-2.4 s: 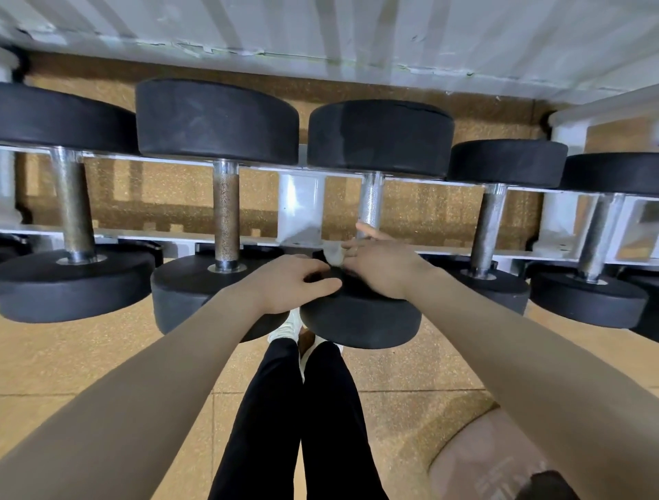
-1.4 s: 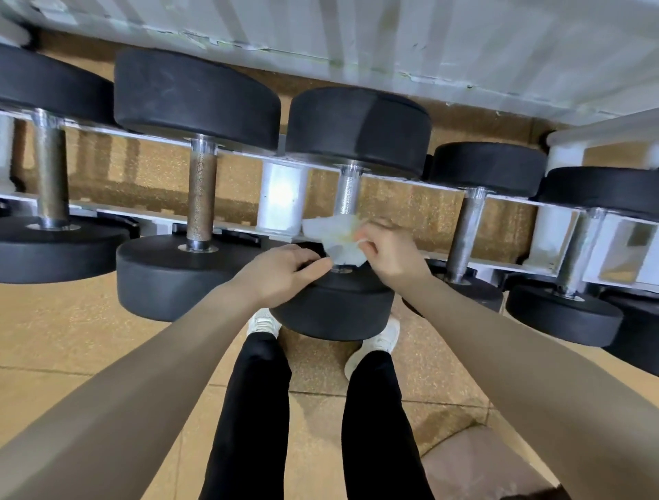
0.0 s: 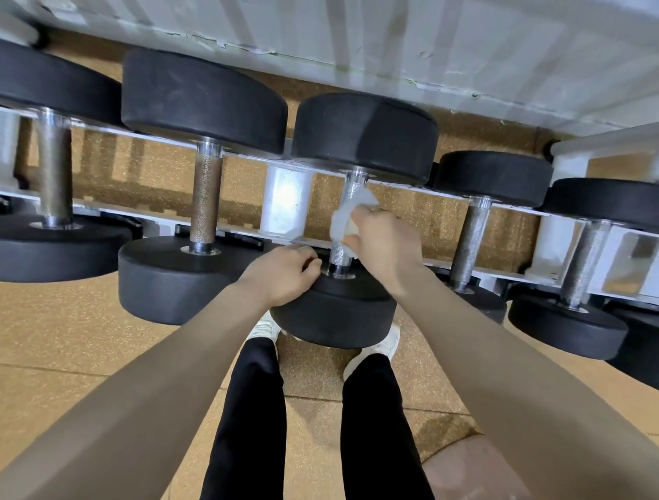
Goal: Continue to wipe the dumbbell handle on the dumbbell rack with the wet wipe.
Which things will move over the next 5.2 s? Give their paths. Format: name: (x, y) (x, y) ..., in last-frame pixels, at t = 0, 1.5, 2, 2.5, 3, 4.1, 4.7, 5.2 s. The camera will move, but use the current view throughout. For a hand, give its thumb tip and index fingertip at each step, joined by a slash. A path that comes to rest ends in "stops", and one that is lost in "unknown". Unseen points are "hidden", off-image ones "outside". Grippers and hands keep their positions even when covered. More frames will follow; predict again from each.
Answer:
stained white wet wipe: (350, 214) (337, 251) (337, 215) (345, 229) (368, 257) (504, 287) (511, 269) (464, 223)
left hand: (318, 256)/(316, 259) (319, 259)/(315, 260) (316, 257)/(318, 257) (313, 254)/(315, 257) (309, 252)/(303, 248) (513, 297)/(513, 292) (490, 282)/(474, 259) (466, 288)/(462, 270)
right hand: (357, 235)/(366, 228) (356, 241)/(363, 255) (362, 196)/(336, 204) (362, 211)/(336, 220) (367, 242)/(361, 256) (490, 287)/(487, 283) (543, 262)/(532, 257) (484, 224)/(478, 215)

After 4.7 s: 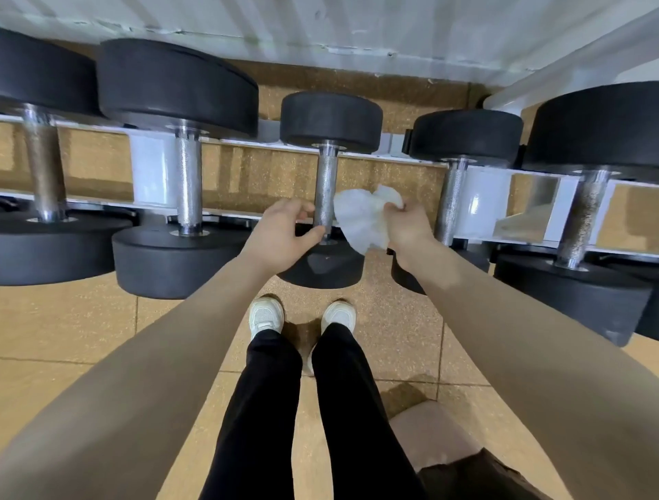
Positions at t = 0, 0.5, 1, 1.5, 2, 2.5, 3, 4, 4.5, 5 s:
stained white wet wipe: (364, 216) (329, 177) (322, 173) (336, 195) (336, 207) (335, 216) (336, 218) (340, 212) (343, 199) (312, 186)
left hand: (321, 226)/(314, 207) (316, 238)/(321, 222) (314, 235)/(317, 232) (314, 235)/(317, 230) (313, 235)/(311, 234) (312, 230)/(313, 228) (324, 243)/(316, 231) (334, 262)/(316, 243) (331, 271)/(310, 253) (330, 267)/(304, 252)
right hand: (390, 205)/(386, 203) (343, 175)/(348, 168) (354, 156)/(329, 163) (338, 187)/(330, 182) (335, 195)/(329, 194) (339, 213)/(327, 211) (325, 218)/(332, 214) (337, 193)/(327, 202) (350, 206)/(335, 200) (337, 202)/(320, 202)

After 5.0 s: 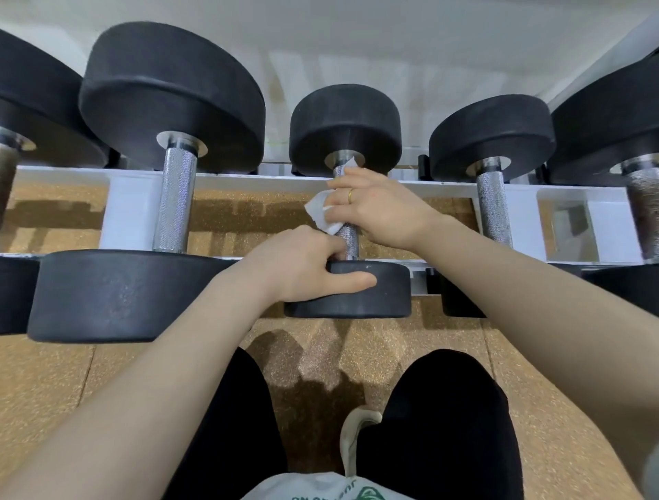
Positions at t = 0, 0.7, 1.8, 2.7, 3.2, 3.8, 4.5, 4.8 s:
stained white wet wipe: (326, 206) (328, 228) (331, 225) (371, 204) (368, 222) (360, 189) (345, 166) (332, 198)
left hand: (372, 279)/(327, 275) (352, 273)/(314, 276) stops
right hand: (358, 225)/(337, 225) (341, 242)/(335, 243) (327, 234)/(336, 243) (382, 178)/(365, 186) (378, 188)/(349, 202) (366, 172)/(343, 178) (347, 179)/(335, 159) (353, 179)/(332, 180)

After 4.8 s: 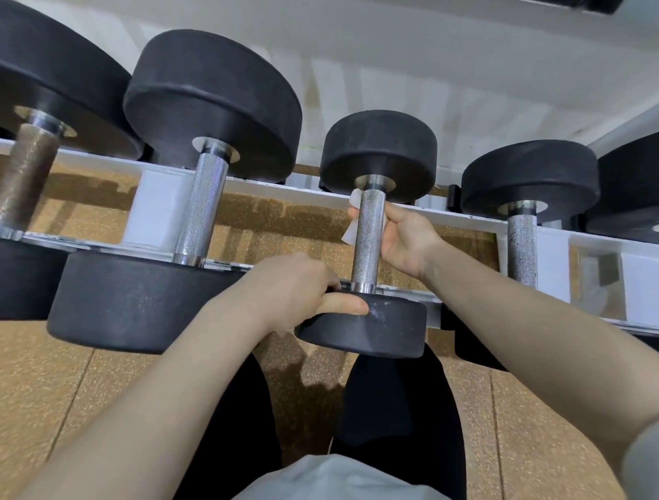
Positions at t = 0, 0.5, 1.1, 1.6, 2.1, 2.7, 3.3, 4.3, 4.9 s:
stained white wet wipe: (355, 219) (379, 237) (382, 276) (348, 231) (347, 264) (356, 271) (343, 268) (405, 239) hidden
left hand: (372, 309)/(335, 305) (367, 307)/(341, 295) (372, 306)/(337, 300) (372, 306)/(336, 299) (377, 303)/(334, 308) (371, 303)/(344, 295) (373, 308)/(337, 303) (363, 267)/(364, 208) unknown
right hand: (380, 202)/(358, 200) (383, 231)/(353, 230) (388, 273)/(372, 266) (373, 236)/(349, 239) (379, 269)/(353, 282) (397, 280)/(357, 288) (380, 251)/(346, 265) (420, 211)/(386, 204) unknown

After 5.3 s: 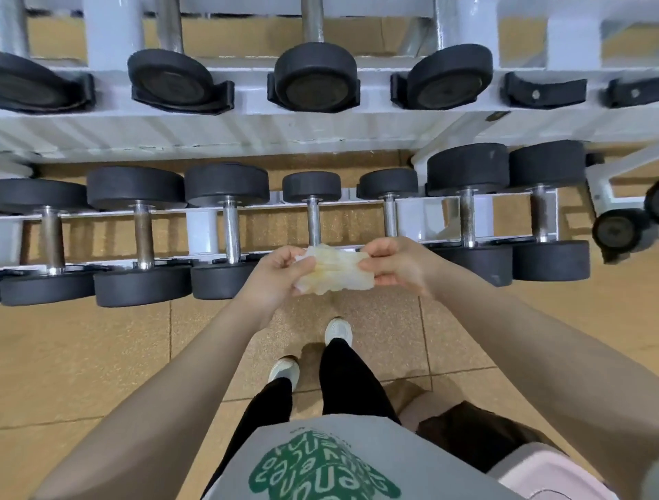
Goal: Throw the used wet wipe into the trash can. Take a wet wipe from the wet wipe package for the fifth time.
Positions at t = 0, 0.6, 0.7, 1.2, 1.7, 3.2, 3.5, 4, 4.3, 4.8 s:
stained white wet wipe: (334, 270) (375, 365) (385, 376) (434, 486) outside hidden hidden hidden hidden hidden
pink trash can swing lid: (556, 494) (556, 494) (556, 494) (556, 494) outside outside stops
left hand: (314, 258)/(315, 260) (347, 333)/(352, 334) (359, 342)/(367, 343) (446, 479)/(450, 461) outside outside outside outside outside outside
right hand: (357, 267)/(355, 261) (409, 359)/(415, 367) (420, 373)/(428, 383) outside/(419, 473) outside outside outside outside outside outside

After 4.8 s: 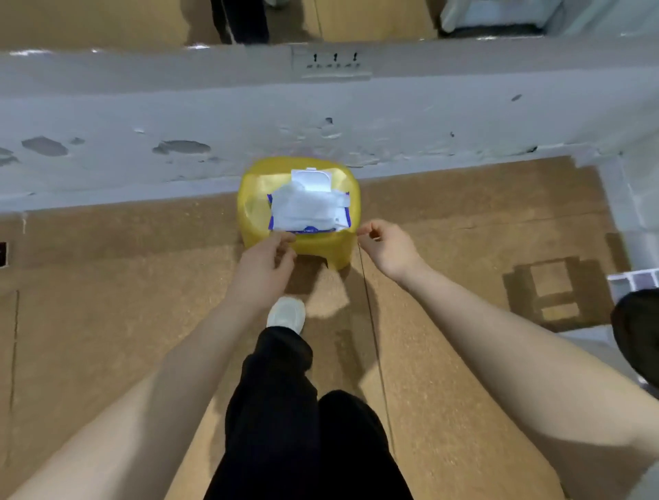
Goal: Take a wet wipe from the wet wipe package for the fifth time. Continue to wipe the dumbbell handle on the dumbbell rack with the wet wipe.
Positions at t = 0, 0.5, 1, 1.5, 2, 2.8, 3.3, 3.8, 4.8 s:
clean white wet wipe: hidden (305, 194) (357, 186) outside hidden hidden hidden hidden outside
left hand: (291, 249)/(295, 235) (286, 198)/(276, 178) (349, 169)/(353, 165) outside unknown
right hand: (360, 236)/(356, 239) (328, 190)/(329, 184) (361, 192)/(363, 176) outside unknown

